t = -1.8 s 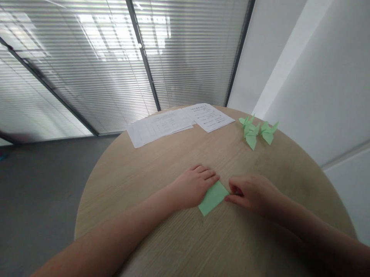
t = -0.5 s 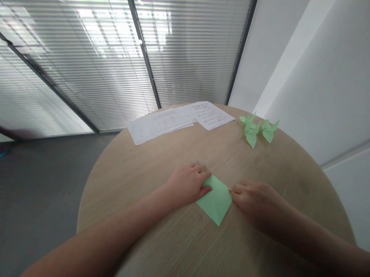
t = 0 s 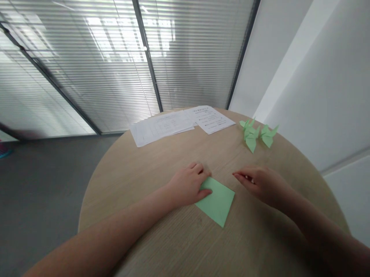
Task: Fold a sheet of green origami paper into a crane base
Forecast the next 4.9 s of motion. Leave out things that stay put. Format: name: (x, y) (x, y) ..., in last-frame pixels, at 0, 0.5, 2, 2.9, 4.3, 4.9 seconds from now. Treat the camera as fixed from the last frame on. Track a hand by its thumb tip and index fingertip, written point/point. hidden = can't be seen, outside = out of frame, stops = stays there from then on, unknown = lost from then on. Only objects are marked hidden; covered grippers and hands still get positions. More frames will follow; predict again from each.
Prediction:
green folded square of origami paper: (215, 200) (214, 198) (217, 167) (213, 186) (220, 195) (221, 199)
left hand: (211, 193)/(211, 176) (210, 190)/(208, 176) (200, 166)/(199, 174) (205, 170)/(207, 162) (204, 186)/(211, 184) (209, 190)/(214, 188)
right hand: (236, 176)/(239, 185) (226, 190)/(226, 189) (229, 171)/(228, 172) (224, 176)/(223, 176) (225, 178)/(226, 181) (226, 192)/(219, 196)

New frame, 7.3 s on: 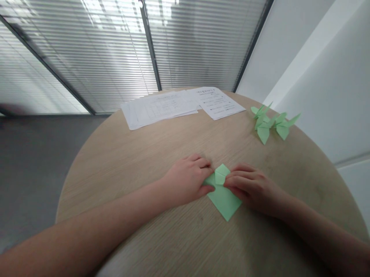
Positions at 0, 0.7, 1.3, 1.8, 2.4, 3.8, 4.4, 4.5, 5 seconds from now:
left hand: (213, 190)/(214, 173) (215, 189)/(218, 185) (217, 188)/(218, 186) (215, 188)/(219, 184) (215, 186)/(219, 183) (214, 186)/(218, 180) stops
right hand: (229, 185)/(227, 190) (231, 180)/(225, 180) (234, 183)/(226, 186) (233, 183)/(226, 184) (238, 183)/(230, 183) (241, 183)/(230, 186) (246, 186)/(230, 183) (249, 187)/(229, 176) (239, 185)/(232, 186)

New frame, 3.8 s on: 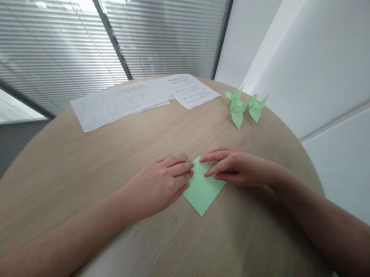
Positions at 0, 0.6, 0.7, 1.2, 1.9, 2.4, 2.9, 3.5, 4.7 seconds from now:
left hand: (189, 184)/(194, 176) (188, 184)/(193, 177) (188, 184)/(193, 177) (187, 185)/(192, 178) (187, 186)/(187, 180) (186, 186)/(190, 179) (187, 186)/(190, 179) (189, 188)/(193, 179) (190, 202)/(192, 178)
right hand: (216, 175)/(205, 180) (222, 176)/(205, 177) (224, 177)/(203, 170) (214, 177)/(207, 180) (204, 173)/(191, 171) (210, 175)/(204, 179) (230, 184)/(231, 193) (215, 206)/(210, 208) (209, 207)/(208, 209)

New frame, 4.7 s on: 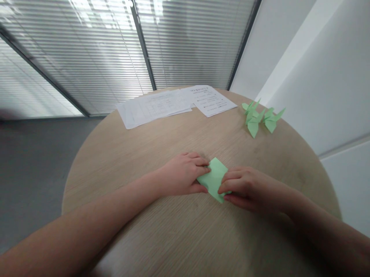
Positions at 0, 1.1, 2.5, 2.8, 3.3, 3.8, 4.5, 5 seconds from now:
green folded square of origami paper: (216, 180) (215, 181) (215, 180) (215, 181) (215, 180) (215, 180) (216, 182) (219, 187)
right hand: (226, 197)/(224, 200) (222, 205)/(225, 202) (225, 203)/(225, 204) (224, 205)/(225, 203) (225, 204)/(225, 204) (226, 204)/(224, 203) (223, 189)/(226, 195) (216, 183)/(220, 188)

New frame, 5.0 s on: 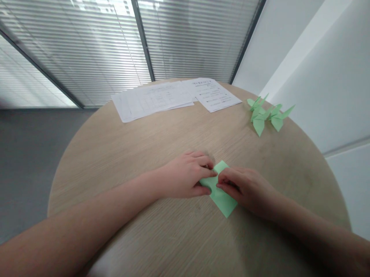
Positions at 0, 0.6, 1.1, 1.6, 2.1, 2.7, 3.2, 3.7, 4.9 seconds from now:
left hand: (212, 194)/(217, 180) (214, 195)/(216, 176) (211, 192)/(215, 181) (209, 191)/(213, 182) (208, 191)/(213, 183) (209, 190)/(213, 185) (208, 190)/(215, 186) (206, 199)/(217, 194) (204, 208)/(216, 195)
right hand: (220, 184)/(224, 189) (228, 190)/(232, 192) (231, 180)/(233, 184) (223, 181)/(228, 185) (227, 199)/(226, 203) (223, 184)/(230, 187) stops

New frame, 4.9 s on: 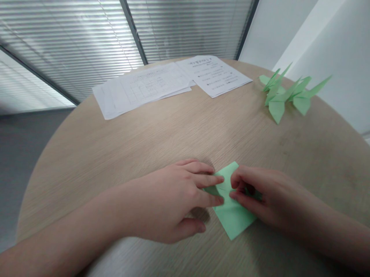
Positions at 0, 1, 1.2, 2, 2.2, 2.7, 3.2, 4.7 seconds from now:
left hand: (208, 230)/(223, 210) (211, 226)/(222, 211) (211, 227)/(221, 212) (217, 222)/(225, 215) (217, 220)/(226, 215) (212, 221)/(223, 212) (213, 222)/(225, 214) (225, 209)/(222, 207)
right hand: (235, 192)/(238, 197) (236, 192)/(235, 196) (235, 192)/(235, 195) (235, 192)/(230, 192) (234, 192)/(230, 191) (233, 189)/(226, 182) (233, 191)/(226, 184) (261, 209)/(250, 207)

